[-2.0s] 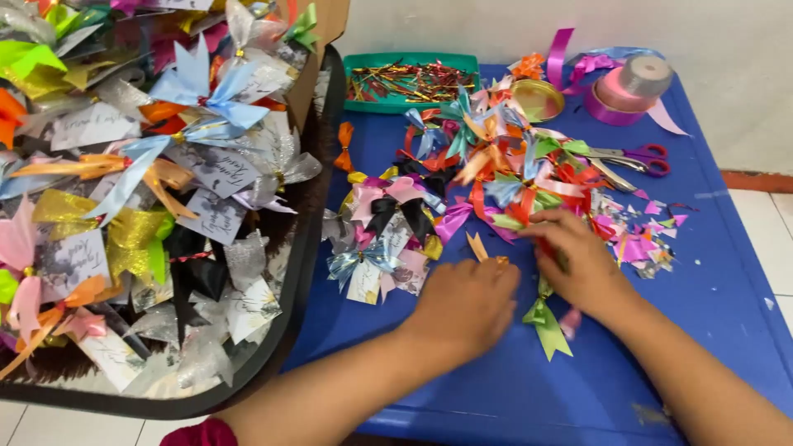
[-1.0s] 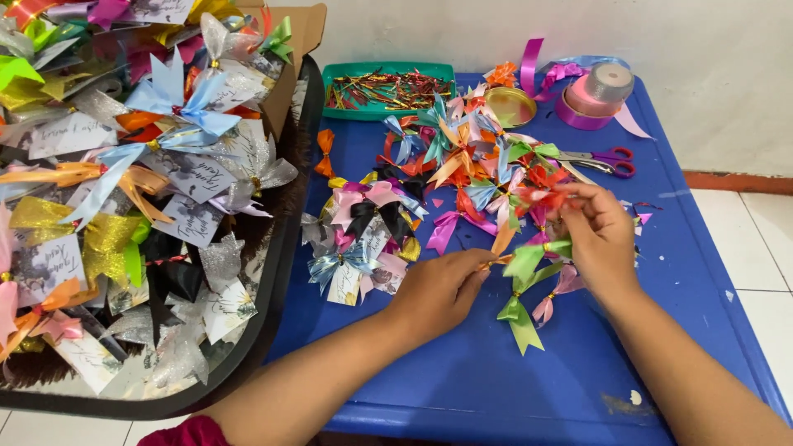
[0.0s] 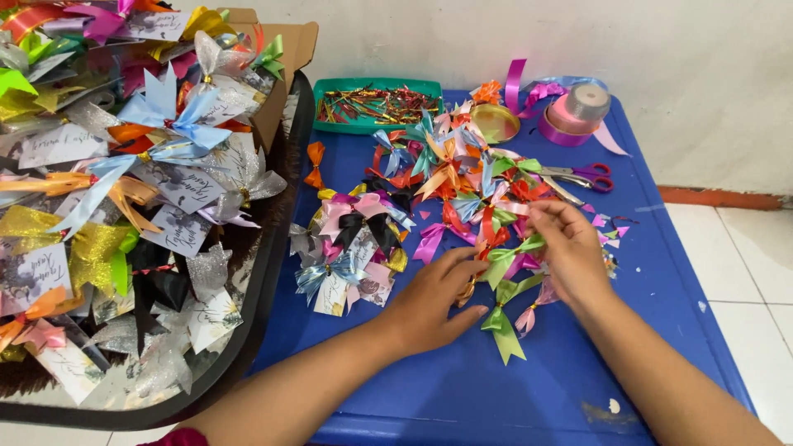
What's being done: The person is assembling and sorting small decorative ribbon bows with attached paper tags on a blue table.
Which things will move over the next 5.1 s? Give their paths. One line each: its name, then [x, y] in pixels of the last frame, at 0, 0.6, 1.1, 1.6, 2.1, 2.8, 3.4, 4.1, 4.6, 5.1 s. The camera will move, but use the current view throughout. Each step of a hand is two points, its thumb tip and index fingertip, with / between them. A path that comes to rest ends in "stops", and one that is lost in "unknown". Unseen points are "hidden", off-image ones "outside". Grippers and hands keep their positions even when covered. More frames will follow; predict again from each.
light green satin bow: [513, 254] [511, 284] [512, 272] [484, 272] [467, 262] [464, 265] [467, 266] [467, 252] [469, 261] [472, 258]
red satin bow: [491, 230] [488, 235] [495, 253] [492, 243] [487, 226] stops
left hand: [479, 308]/[490, 263] [479, 309]/[490, 269] [489, 339]/[515, 286] [478, 307]/[495, 276] [461, 270]/[468, 256] [457, 270]/[465, 260] [452, 275]/[462, 263] [456, 263]/[460, 267] [452, 261]/[469, 259] [454, 265]/[449, 240]
right hand: [536, 211]/[532, 203] [510, 233]/[508, 220] [510, 236]/[502, 226] [505, 241]/[498, 233] [480, 270]/[479, 249] [477, 275]/[472, 254] [482, 272]/[474, 253] [490, 257]/[485, 240] [476, 277]/[479, 256] [492, 271]/[488, 249]

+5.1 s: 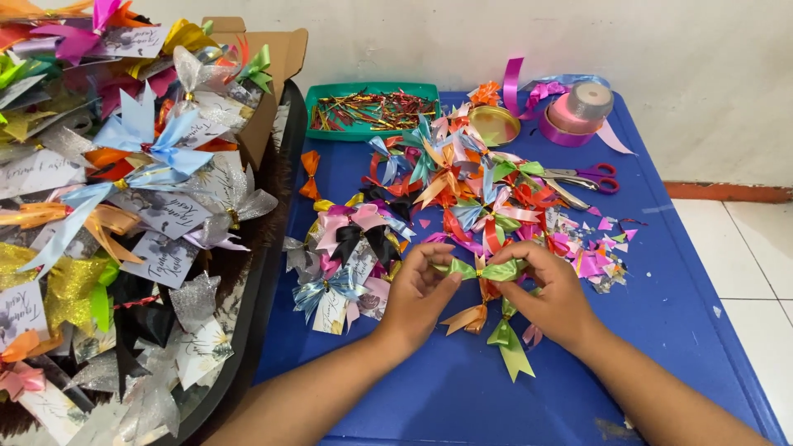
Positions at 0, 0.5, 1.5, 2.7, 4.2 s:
light green satin bow: [478, 273] [458, 273] [424, 253] stops
peach-orange satin bow: [471, 317] [471, 317] [500, 310] hidden [480, 302]
red satin bow: [493, 237] [493, 237] [498, 267] [446, 209] [446, 209]
left hand: [458, 277]/[453, 250] [451, 271]/[456, 263] [484, 319]/[495, 288] [495, 367]/[513, 340] [429, 252]/[469, 250]
right hand: [498, 283]/[494, 260] [510, 261]/[509, 244] [512, 273]/[504, 264] [532, 246]/[535, 218] [504, 264]/[502, 248]

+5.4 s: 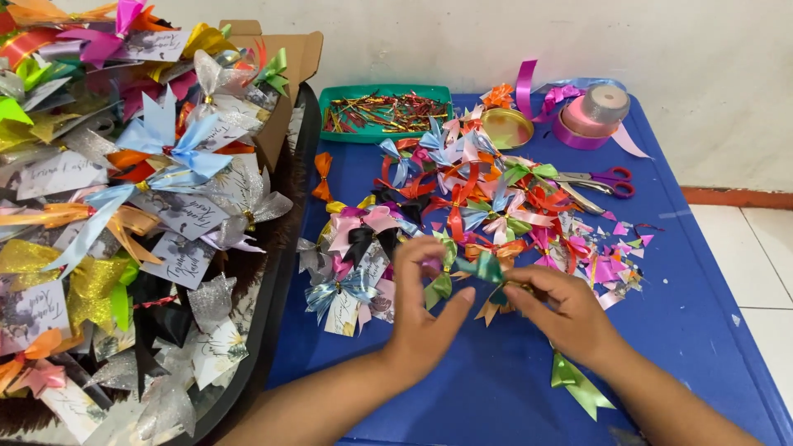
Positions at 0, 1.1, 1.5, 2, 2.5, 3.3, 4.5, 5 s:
teal satin bow: [493, 274] [493, 293] [491, 287] [493, 285] [487, 297] [479, 308] [490, 306] [490, 314]
left hand: [465, 294]/[445, 250] [484, 304]/[487, 293] [478, 295]/[479, 281] [479, 305]/[486, 283] [484, 311]/[479, 300] [481, 315]/[467, 311] [478, 313]/[476, 304] [485, 323]/[476, 315]
right hand: [510, 296]/[497, 283] [503, 290]/[505, 283] [496, 311]/[495, 306] [506, 291]/[501, 268] [501, 304]/[494, 282] [502, 310]/[501, 301] [505, 309]/[502, 301] [515, 321]/[504, 309]

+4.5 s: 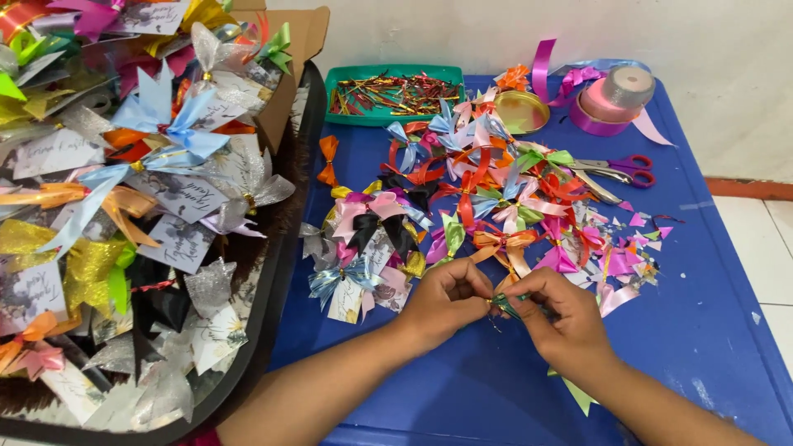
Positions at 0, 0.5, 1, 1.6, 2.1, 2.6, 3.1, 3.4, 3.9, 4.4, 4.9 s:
teal satin bow: [498, 301] [498, 310] [488, 312] [490, 314] [490, 298] [503, 274] [496, 276] [487, 284] [490, 289] [492, 294] [488, 309]
left hand: [485, 308]/[483, 298] [492, 319]/[483, 310] [488, 314]/[479, 312] [482, 311]/[468, 314] [471, 298]/[472, 300] [487, 282]/[487, 270] [484, 285]/[487, 267] [487, 291]/[494, 280] [491, 292]/[491, 286] [486, 294]/[488, 289] [485, 298]/[486, 296]
right hand: [513, 304]/[510, 296] [524, 317]/[513, 305] [510, 319]/[503, 311] [505, 316]/[496, 309] [518, 294]/[515, 287] [518, 271]/[518, 258] [522, 270]/[516, 253] [503, 291]/[497, 284] [503, 295]/[499, 294] [505, 285]/[496, 281] [516, 296]/[498, 284]

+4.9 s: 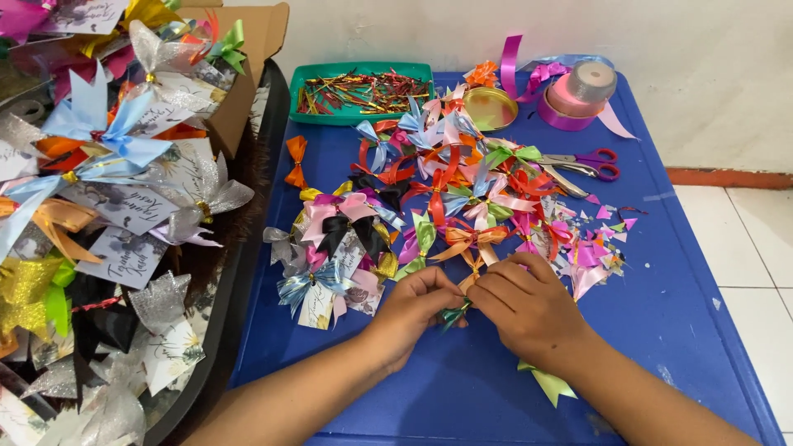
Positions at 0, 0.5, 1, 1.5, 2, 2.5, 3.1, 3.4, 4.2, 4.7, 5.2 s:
teal satin bow: [460, 311] [465, 272] [471, 275] [487, 306] [480, 325] [476, 316] [473, 314] [472, 316] [475, 322] stops
peach-orange satin bow: [468, 294] [468, 294] [468, 294] [468, 294] [468, 294] [468, 294] [468, 294] [468, 294] [468, 276] stops
pale pink satin bow: [581, 285] [581, 285] [581, 285] [581, 285] [581, 285] [581, 285] [581, 271] [598, 265] hidden hidden hidden
small printed paper tag: hidden hidden hidden hidden hidden hidden [542, 269] [542, 269] [542, 269] [542, 269] [538, 249]
left hand: [457, 300]/[458, 298] [454, 278]/[453, 270] [461, 284]/[458, 274] [477, 309]/[475, 284] [468, 327]/[472, 299] [475, 314]/[477, 311] [471, 315]/[470, 316] [469, 314]/[468, 316] [471, 315]/[470, 321] [472, 324]/[471, 325] [474, 326]/[474, 325]
right hand: [486, 298]/[468, 286] [477, 290]/[491, 257] [467, 304]/[463, 299] [483, 290]/[478, 286] [498, 309]/[494, 312] [482, 291]/[478, 292] [571, 261]/[590, 241] [596, 234]/[591, 232] [485, 286]/[481, 236] [543, 259]/[545, 240] [545, 271]/[546, 234]

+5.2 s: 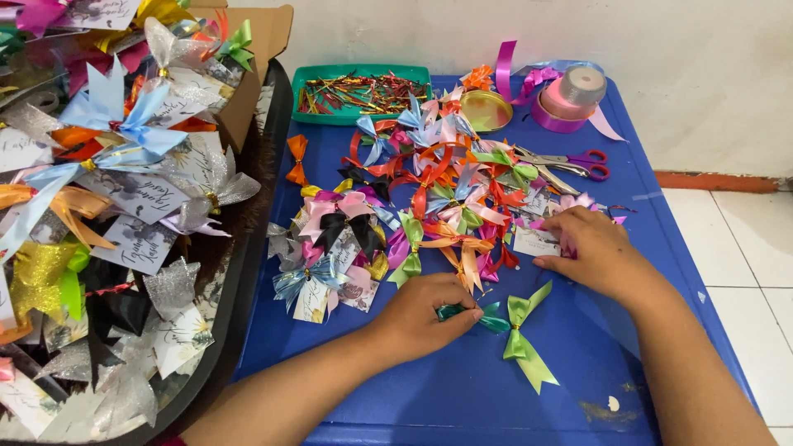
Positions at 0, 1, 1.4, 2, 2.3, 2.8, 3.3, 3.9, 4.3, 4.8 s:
teal satin bow: [476, 317] [477, 310] [475, 301] [471, 295] [467, 295] [456, 298] [447, 310] [472, 280] [474, 275] [480, 291]
small printed paper tag: [535, 242] [525, 200] [490, 256] [468, 254] [468, 255] [453, 281] [435, 311] [456, 282] [465, 289] hidden
left hand: [473, 317]/[474, 316] [475, 307]/[473, 309] [471, 290]/[471, 306] [467, 282]/[470, 293] [466, 278]/[462, 270] [452, 261]/[446, 261] [457, 268]/[456, 273] [470, 300]/[469, 261] [462, 278]/[466, 262] [466, 287]/[477, 276]
right hand: [541, 267]/[541, 231] [553, 241]/[540, 197] [509, 251]/[506, 254] [496, 264]/[486, 271] [489, 275]/[478, 279] [481, 312]/[470, 297] [477, 319]/[460, 317] [480, 294]/[471, 291] [487, 272]/[469, 280] [482, 268]/[473, 259]

